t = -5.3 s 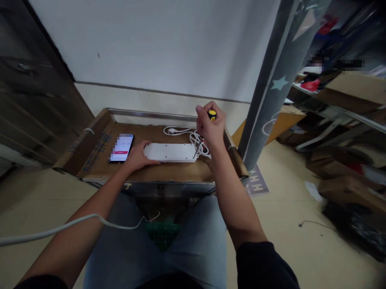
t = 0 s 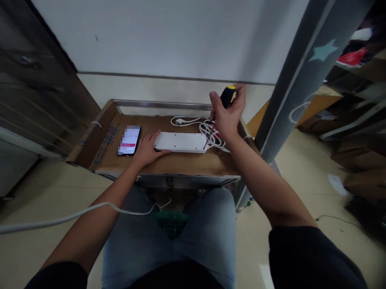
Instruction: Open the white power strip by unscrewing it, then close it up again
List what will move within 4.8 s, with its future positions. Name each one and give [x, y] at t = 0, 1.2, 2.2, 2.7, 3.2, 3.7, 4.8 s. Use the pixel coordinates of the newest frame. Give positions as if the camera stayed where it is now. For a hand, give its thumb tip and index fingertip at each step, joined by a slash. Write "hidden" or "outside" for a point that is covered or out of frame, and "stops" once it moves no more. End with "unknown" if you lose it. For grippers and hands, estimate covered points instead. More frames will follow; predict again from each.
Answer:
black and yellow screwdriver: hidden [227, 107] [234, 96] [227, 100] [217, 104] [223, 109] [221, 106]

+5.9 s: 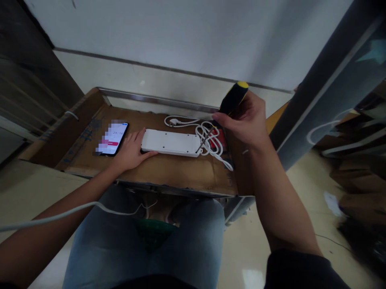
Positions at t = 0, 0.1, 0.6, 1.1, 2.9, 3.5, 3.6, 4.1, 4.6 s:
black and yellow screwdriver: [226, 108] [220, 107] [227, 112] [229, 112] hidden [236, 106] [235, 105] [234, 106] [231, 106]
left hand: [157, 152]/[146, 128] [157, 152]/[146, 128] [157, 152]/[146, 128] [196, 155]/[196, 135] [194, 160]/[192, 162] [190, 173]/[194, 173] [191, 173]/[195, 172] [186, 137]/[195, 133] [192, 131]/[201, 130]
right hand: [208, 116]/[225, 110] [211, 117]/[217, 110] [213, 105]/[220, 111] [216, 103]/[225, 114] unknown

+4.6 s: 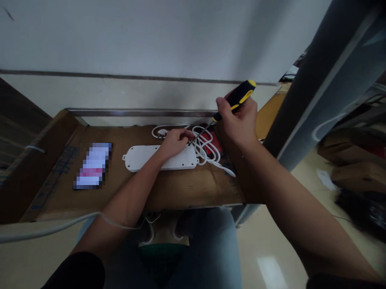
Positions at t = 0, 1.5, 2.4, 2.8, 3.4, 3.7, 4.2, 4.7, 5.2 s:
black and yellow screwdriver: [222, 111] [208, 103] [203, 101] [201, 98] [203, 100] [207, 101] [204, 101] stops
left hand: [184, 140]/[194, 138] [197, 137]/[199, 137] [197, 135]/[195, 137] stops
right hand: [217, 96]/[223, 109] [193, 104]/[207, 98] [195, 105]/[201, 92] [195, 107]/[200, 91] [193, 109]/[200, 97] [192, 108]/[207, 102] [189, 114]/[203, 103] [189, 114]/[202, 103] [191, 115]/[200, 100]

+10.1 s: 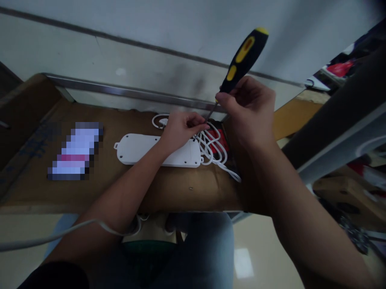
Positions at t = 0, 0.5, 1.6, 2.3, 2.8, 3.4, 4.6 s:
black and yellow screwdriver: [230, 81] [230, 80] [234, 79] [236, 79] [237, 79] [244, 88] [247, 88]
left hand: [211, 126]/[204, 126] [211, 127]/[206, 126] [211, 127]/[206, 126] [211, 127]/[205, 126] [206, 131]/[201, 127] [194, 157]/[195, 140] [194, 157]/[195, 139]
right hand: [213, 91]/[223, 96] [212, 98]/[219, 87] [213, 95]/[225, 84] [211, 97]/[224, 90] [209, 99]/[218, 89] [222, 89]/[222, 98] [222, 93]/[224, 99]

